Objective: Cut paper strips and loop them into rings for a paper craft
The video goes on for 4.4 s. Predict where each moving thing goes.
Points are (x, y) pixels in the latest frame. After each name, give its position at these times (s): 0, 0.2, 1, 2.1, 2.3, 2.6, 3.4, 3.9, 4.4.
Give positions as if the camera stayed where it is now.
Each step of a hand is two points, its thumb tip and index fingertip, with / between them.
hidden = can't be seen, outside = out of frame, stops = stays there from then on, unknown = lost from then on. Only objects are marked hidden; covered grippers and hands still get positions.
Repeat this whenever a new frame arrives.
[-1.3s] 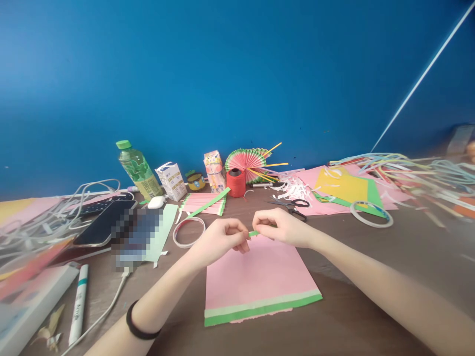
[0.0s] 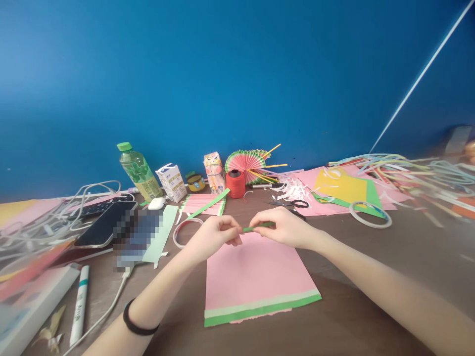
white tape roll with red core: (188, 232) (188, 232) (188, 232) (221, 222) (232, 221) (238, 220) stops
left hand: (242, 229)/(242, 237) (240, 222)/(243, 233) (223, 228)/(225, 233) (229, 211)/(232, 226) (239, 221)/(243, 224) (246, 232)/(250, 217) (245, 225)/(247, 224) (244, 227)/(246, 220) (243, 226)/(245, 228)
right hand: (257, 230)/(251, 233) (256, 227)/(247, 231) (261, 222)/(261, 224) (262, 209)/(252, 206) (257, 215)/(244, 207) (256, 220)/(239, 209) (252, 229)/(246, 234) (250, 233)/(244, 238) (252, 228)/(245, 231)

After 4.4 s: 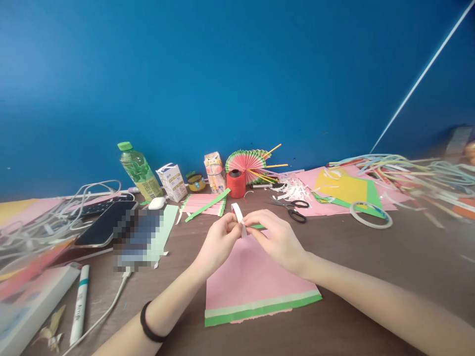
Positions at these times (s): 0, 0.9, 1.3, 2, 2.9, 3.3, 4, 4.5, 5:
white tape roll with red core: (239, 220) (238, 221) (237, 220) (235, 217) (235, 215) (231, 214) (235, 214) (234, 213) (231, 214)
left hand: (244, 225)/(246, 227) (244, 225)/(245, 226) (241, 225)/(244, 223) (242, 226)/(242, 220) (243, 223)/(243, 209) (240, 223)/(239, 205) (240, 221)/(238, 202) (241, 222)/(238, 200) (237, 218)/(235, 202)
right hand: (254, 228)/(246, 231) (253, 232)/(251, 241) (253, 228)/(249, 233) (252, 234)/(247, 242) (252, 238)/(244, 245) (251, 239)/(244, 246) (251, 243)/(243, 250) (249, 242)/(242, 248) (250, 249)/(240, 258)

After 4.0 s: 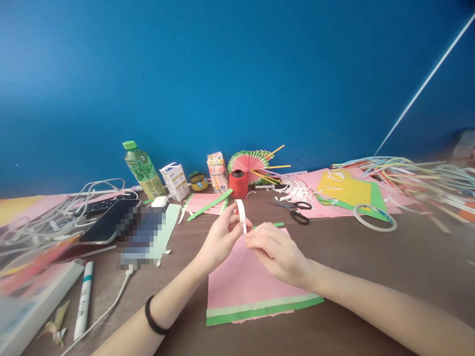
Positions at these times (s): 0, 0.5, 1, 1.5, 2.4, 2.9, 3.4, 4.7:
white tape roll with red core: (240, 217) (239, 216) (236, 216) (246, 222) (242, 231) (241, 230) (244, 228) (229, 211)
left hand: (245, 223)/(243, 204) (246, 224)/(243, 202) (242, 220)/(239, 203) (247, 228)/(252, 208) (243, 227)/(255, 227) (240, 224)/(254, 223) (241, 224)/(253, 214) (233, 223)/(244, 206)
right hand: (256, 246)/(248, 253) (255, 245)/(248, 251) (255, 252)/(246, 261) (267, 213)/(267, 212) (267, 208)/(273, 208) (267, 207)/(272, 208) (266, 203)/(272, 206) (261, 225)/(262, 219)

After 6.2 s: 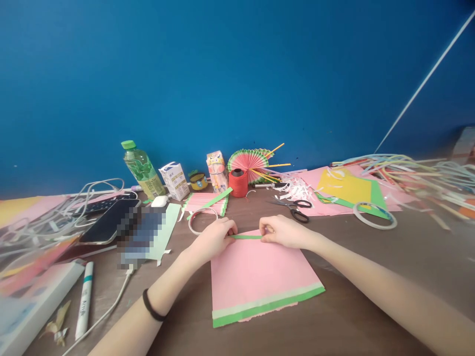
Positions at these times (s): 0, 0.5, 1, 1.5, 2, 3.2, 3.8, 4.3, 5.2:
narrow green paper strip: (249, 236) (243, 212) (233, 208) (252, 229) (253, 232) (252, 237) (254, 239) (254, 241) (255, 243)
short piece of white tape: hidden (270, 218) (263, 205) (256, 225) (257, 223) (256, 226) stops
left hand: (231, 239)/(236, 239) (234, 227)/(239, 229) (232, 218)/(237, 216) (257, 235)/(259, 230) (256, 241)/(264, 230) (256, 246)/(266, 230) (259, 240)/(266, 232) (256, 241)/(267, 233) (263, 239)/(270, 237)
right hand: (264, 240)/(266, 237) (275, 195)/(273, 193) (273, 198)/(280, 187) (260, 219)/(261, 203) stops

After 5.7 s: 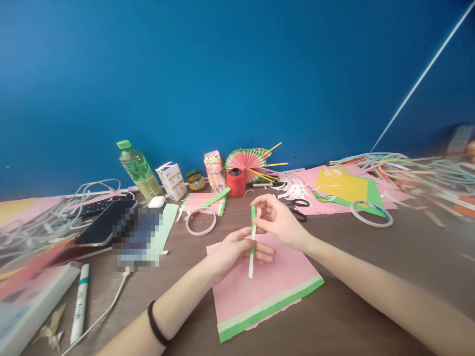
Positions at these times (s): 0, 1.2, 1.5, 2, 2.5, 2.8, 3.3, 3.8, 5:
narrow green paper strip: (252, 244) (256, 247) (253, 248) (252, 251) (252, 252) (251, 251) (248, 238) (249, 239) (251, 230)
short piece of white tape: (254, 229) (255, 234) (254, 231) (252, 235) (252, 239) (251, 239) (251, 229) (253, 228) (253, 225)
left hand: (259, 242)/(265, 235) (257, 242)/(267, 239) (261, 239)/(267, 246) (259, 244)/(271, 247) (257, 252)/(275, 254) (254, 250)/(271, 249) (251, 229)/(258, 237) (253, 228)/(262, 234) (254, 231)/(263, 232)
right hand: (256, 222)/(253, 207) (254, 224)/(250, 211) (256, 225)/(247, 216) (256, 227)/(244, 220) (256, 228)/(244, 225) (257, 224)/(247, 220) (257, 220)/(252, 216) (258, 220)/(254, 215) (259, 219)/(255, 213)

